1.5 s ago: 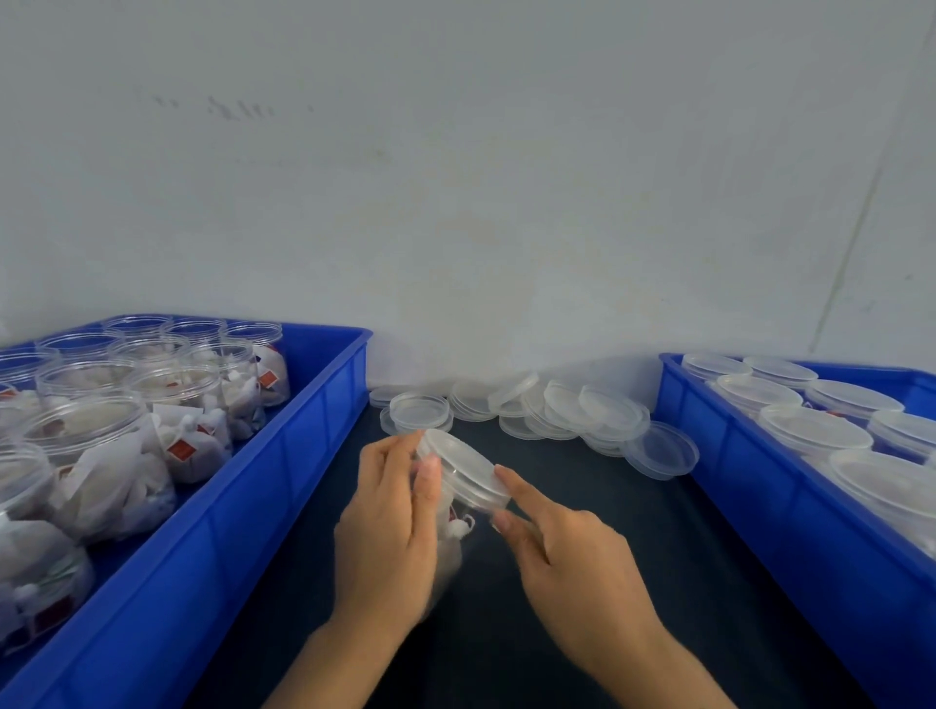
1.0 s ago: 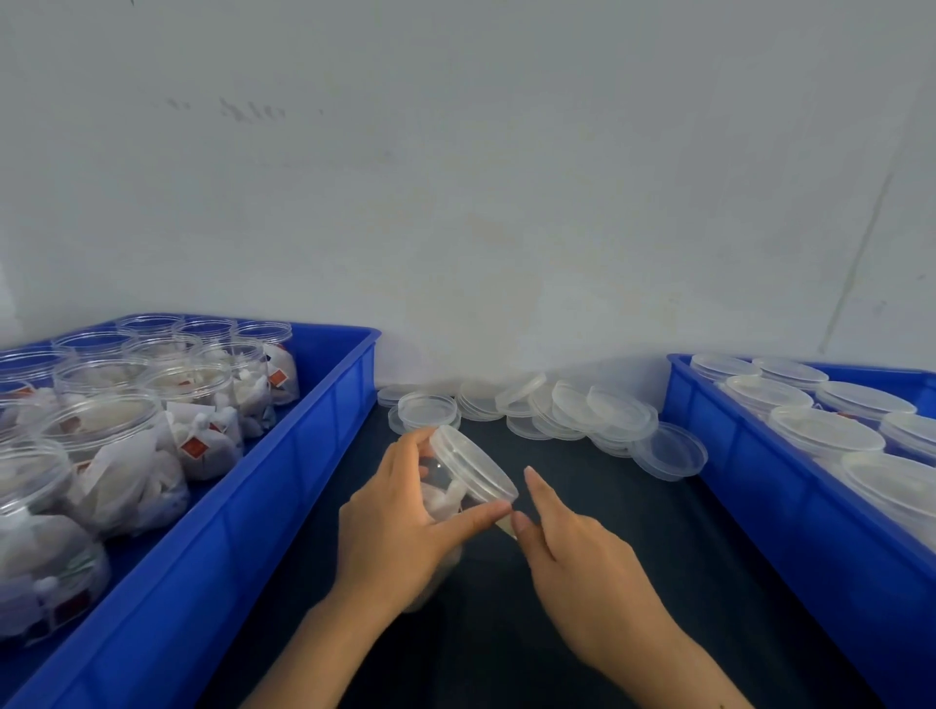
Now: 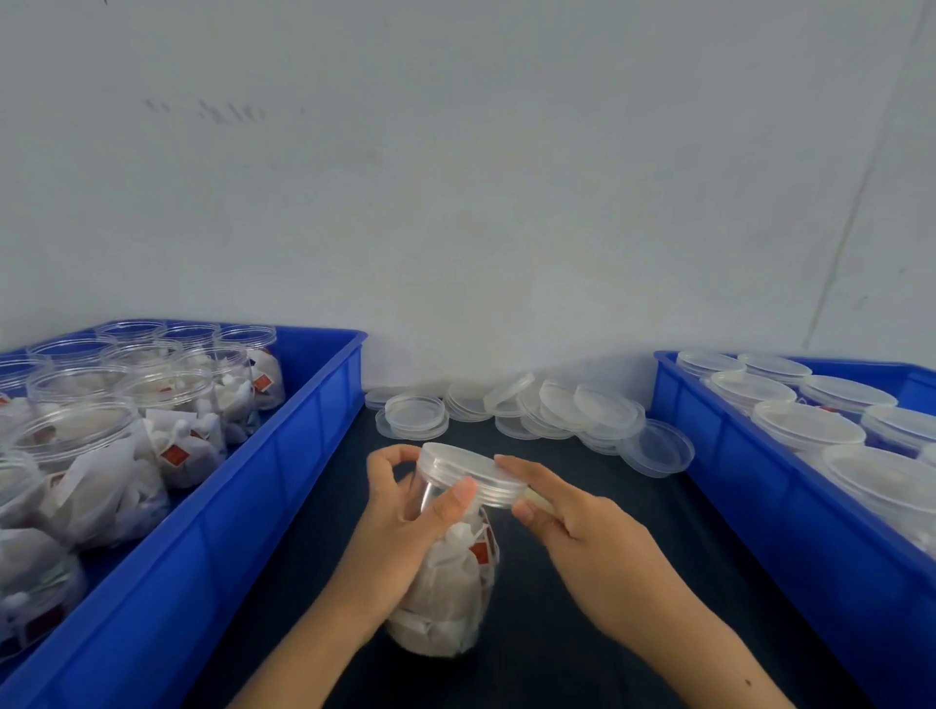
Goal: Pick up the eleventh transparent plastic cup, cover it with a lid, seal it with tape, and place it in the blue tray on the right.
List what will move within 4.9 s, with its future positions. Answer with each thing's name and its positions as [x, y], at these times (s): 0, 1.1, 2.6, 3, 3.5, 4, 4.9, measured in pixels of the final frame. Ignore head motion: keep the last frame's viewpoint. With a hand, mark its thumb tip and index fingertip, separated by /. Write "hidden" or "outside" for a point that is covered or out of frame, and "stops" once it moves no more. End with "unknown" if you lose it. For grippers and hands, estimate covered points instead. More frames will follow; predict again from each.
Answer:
clear lidded cup of tea bags: [452, 553] [430, 540] [431, 544] [442, 561] [443, 558] [421, 555] [444, 544]
roll of clear tape: [543, 504] [539, 506] [513, 510] [539, 510] [531, 517] [521, 500] [527, 514]
left hand: [475, 494]/[440, 452] [484, 512]/[438, 448] [481, 498]/[437, 451] [483, 533]/[452, 460] [497, 509]/[445, 451] [463, 505]/[448, 461] [489, 509]/[446, 442]
right hand: [513, 491]/[492, 444] [516, 495]/[511, 477] [502, 497]/[481, 470] [509, 500]/[493, 440] [491, 502]/[481, 443] [505, 492]/[495, 460] [498, 493]/[493, 432]

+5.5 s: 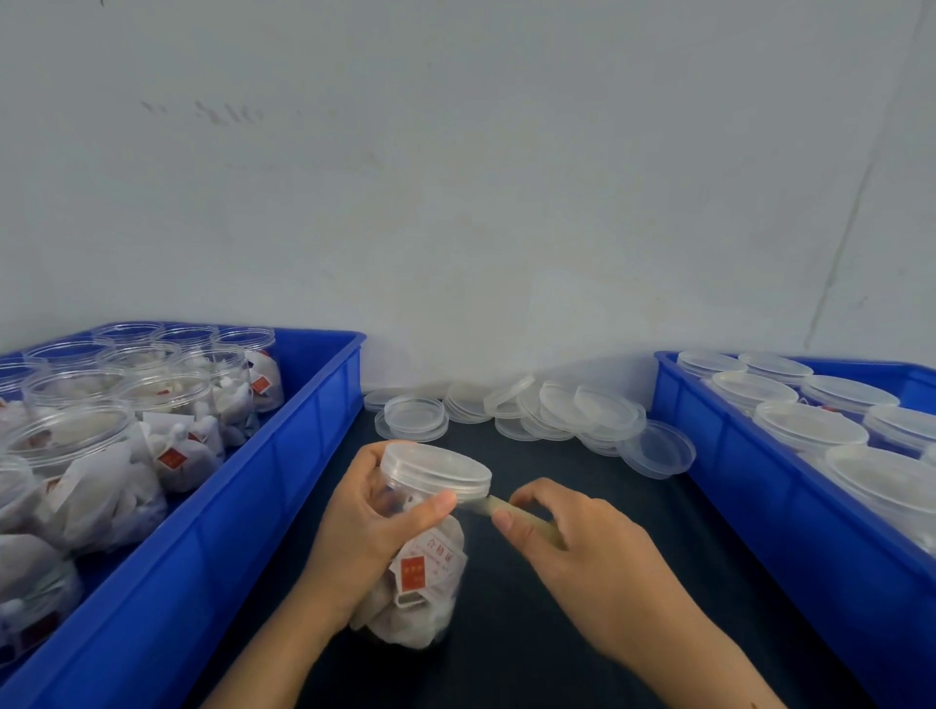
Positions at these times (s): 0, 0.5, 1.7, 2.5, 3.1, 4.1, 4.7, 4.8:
clear lidded cup of tea bags: [423, 547] [429, 559] [429, 560] [440, 563] [448, 527] [434, 523] [439, 530] [441, 531]
roll of clear tape: [528, 522] [538, 518] [537, 503] [535, 517] hidden [497, 513] [518, 521] [519, 521]
left hand: [467, 509]/[428, 455] [455, 537]/[427, 454] [459, 501]/[457, 471] [497, 538]/[441, 446] [515, 569]/[455, 435] [511, 566]/[447, 437] [517, 584]/[467, 446] [519, 582]/[466, 449]
right hand: [497, 501]/[503, 507] [493, 500]/[483, 474] [503, 490]/[494, 472] [497, 494]/[480, 481] [507, 520]/[528, 566] [499, 526]/[522, 550] [510, 549]/[528, 566] [516, 550]/[526, 563]

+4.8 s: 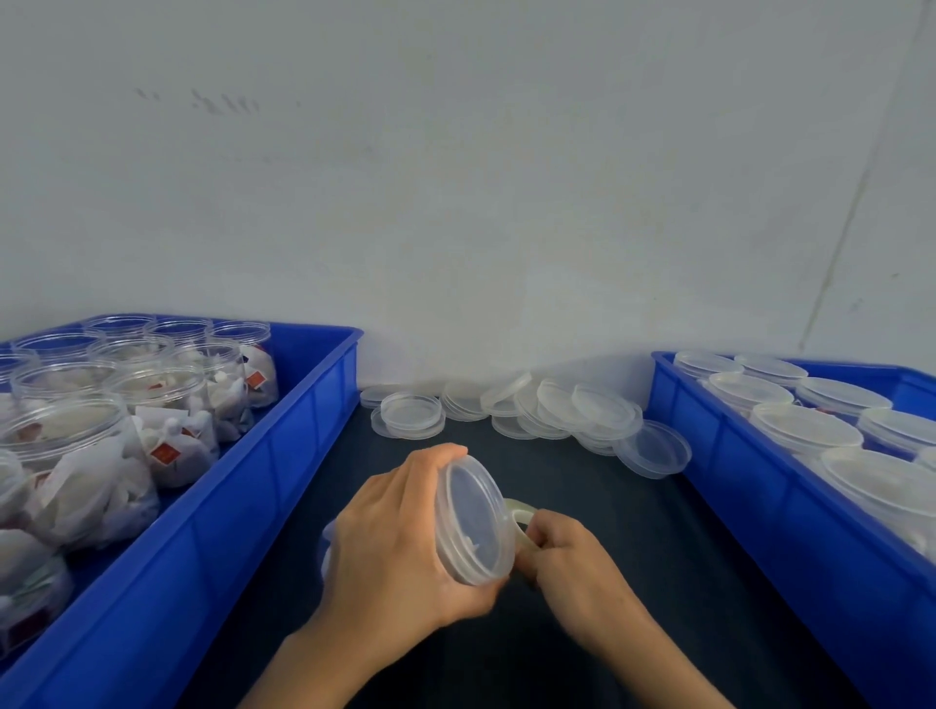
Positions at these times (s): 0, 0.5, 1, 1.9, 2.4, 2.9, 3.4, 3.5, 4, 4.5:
clear lidded cup of tea bags: [440, 529] [444, 529] [450, 537] [483, 554] [458, 535] [427, 537] [461, 545] [469, 551] [527, 530] outside
roll of clear tape: [524, 520] [529, 518] [556, 528] [558, 496] [548, 517] [531, 530] stops
left hand: [518, 582]/[466, 447] [522, 592]/[473, 457] [527, 602]/[480, 455] [550, 577]/[487, 458] [510, 521]/[442, 440] [451, 481]/[379, 427] [489, 486]/[435, 454] [499, 503]/[439, 460] [533, 458]/[484, 414] outside
right hand: [514, 549]/[524, 562] [523, 546]/[525, 552] [519, 539]/[539, 543] [538, 517]/[534, 521] [503, 523]/[526, 555] [454, 572]/[450, 505] [492, 484]/[474, 433] [483, 489]/[473, 443] [554, 459]/[546, 405] outside

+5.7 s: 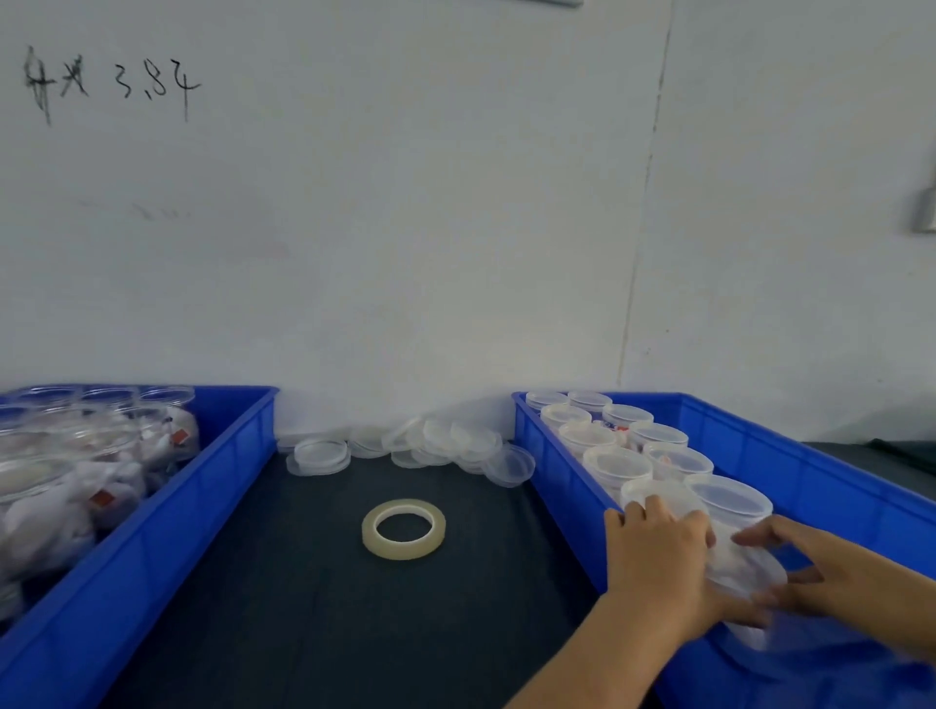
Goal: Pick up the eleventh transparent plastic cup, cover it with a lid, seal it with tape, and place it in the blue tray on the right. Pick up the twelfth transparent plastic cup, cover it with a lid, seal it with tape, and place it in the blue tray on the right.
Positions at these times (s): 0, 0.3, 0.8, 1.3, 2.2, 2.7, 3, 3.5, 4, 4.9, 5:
clear cup of tea bags: outside outside outside outside [9, 515] [301, 430] [342, 515] [348, 523] [350, 513] [357, 507] [365, 511]
translucent round plastic lid: [475, 441] [475, 441] [475, 441] [475, 441] [475, 441] [475, 441] [475, 441] [475, 441] [475, 438] [438, 476] [431, 483]
left hand: [771, 613]/[699, 536] [729, 595]/[697, 539] [339, 511]/[321, 483] outside [14, 529]/outside [320, 398]/[263, 348] [359, 484]/[314, 450] [364, 543]/[302, 480] [357, 541]/[313, 485] [355, 550]/[328, 480] [356, 558]/[334, 481]
right hand: [750, 621]/[730, 551] [713, 605]/[712, 549] [352, 510]/[342, 518] [11, 490]/[8, 474] outside/[34, 443] [306, 380]/[294, 359] [347, 470]/[342, 446] [354, 483]/[362, 462] [466, 453]/[479, 438] [437, 484]/[446, 456] [426, 490]/[424, 466]

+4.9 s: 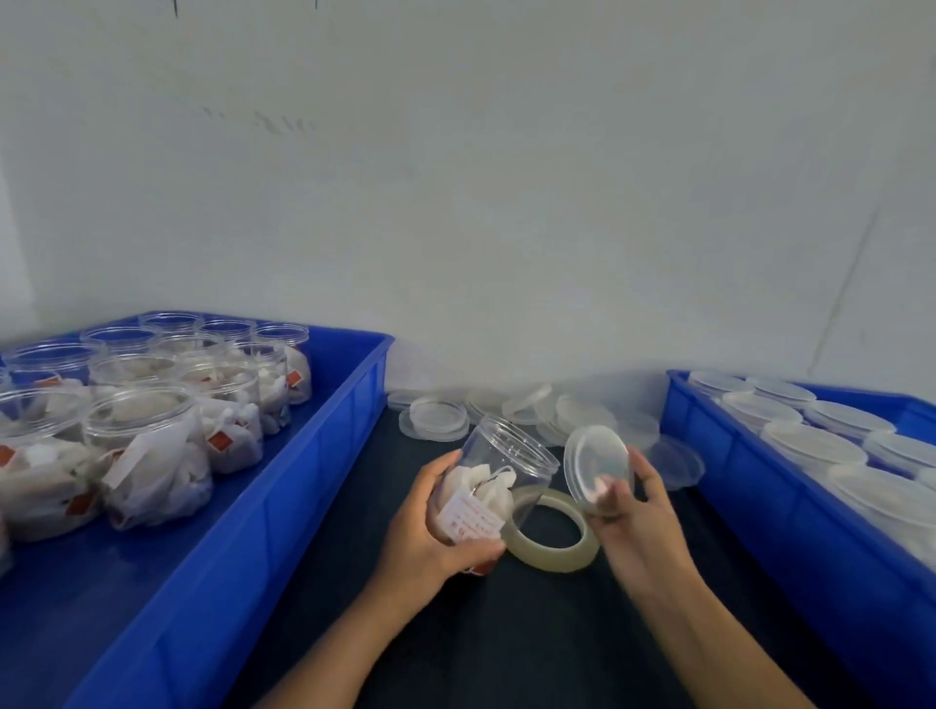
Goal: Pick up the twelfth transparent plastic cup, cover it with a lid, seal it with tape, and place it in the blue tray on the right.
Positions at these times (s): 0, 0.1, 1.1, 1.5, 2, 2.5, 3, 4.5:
clear cup of tea bags: [490, 490] [501, 496] [521, 523] [510, 523] [516, 525] [508, 527] [520, 540] [517, 512]
translucent round plastic lid: [598, 469] [594, 478] [588, 493] [582, 503] [587, 487] [575, 491] [587, 491] [596, 490]
left hand: [506, 555]/[471, 459] [509, 567]/[480, 462] [527, 588]/[505, 487] [519, 556]/[468, 457] [480, 491]/[512, 514] [474, 482]/[519, 527] [493, 486]/[552, 578] [512, 506]/[493, 468]
right hand: [602, 481]/[613, 446] [593, 488]/[586, 456] [573, 475]/[571, 430] [568, 483]/[565, 440] [576, 497]/[566, 424] [564, 513]/[544, 435] [573, 517]/[544, 442] [580, 465]/[564, 420]

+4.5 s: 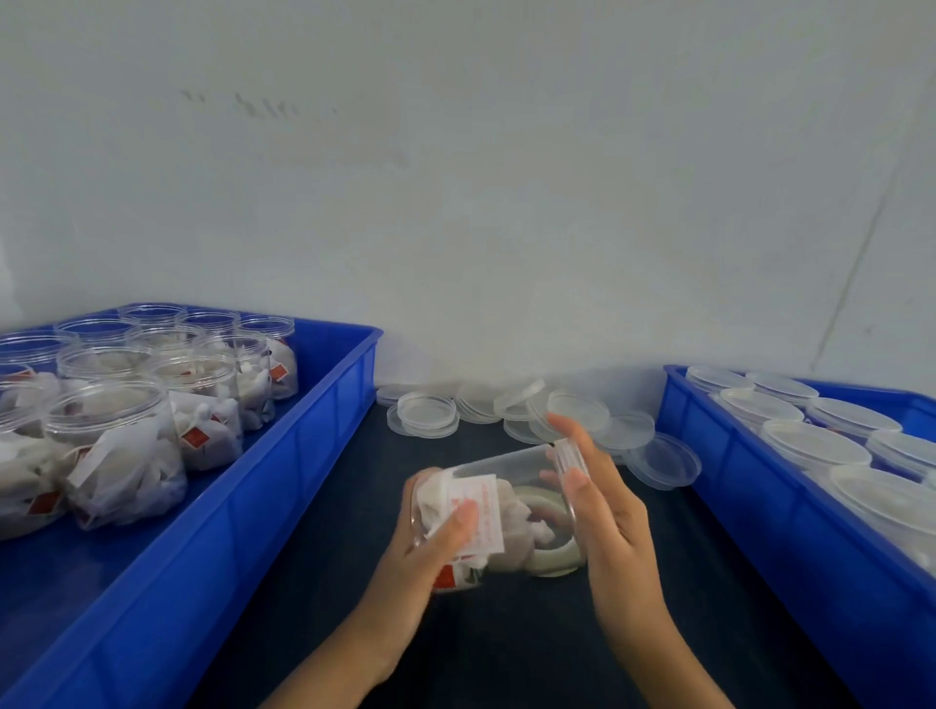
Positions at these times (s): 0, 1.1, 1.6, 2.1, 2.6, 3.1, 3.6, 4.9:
roll of clear tape: [538, 532] [538, 532] [538, 532] [538, 532] [538, 532] [533, 532] [540, 503] [517, 528]
clear cup of tea bags: [494, 516] [495, 515] [496, 511] [497, 516] [453, 508] [438, 508] stops
translucent round plastic lid: [576, 494] [572, 501] [572, 491] [553, 487] [458, 442] [437, 452] stops
left hand: [487, 511]/[473, 468] [479, 515]/[461, 468] [480, 513]/[464, 469] [499, 591]/[461, 477] [486, 548]/[428, 500] [475, 546]/[415, 498] [470, 503]/[451, 460] [490, 534]/[491, 526]
right hand: [560, 467]/[545, 418] [644, 515]/[544, 430] [542, 479]/[544, 426] [514, 495]/[537, 429] [581, 514]/[564, 529] [499, 541]/[518, 546] [524, 525]/[514, 527] [466, 563]/[479, 553]

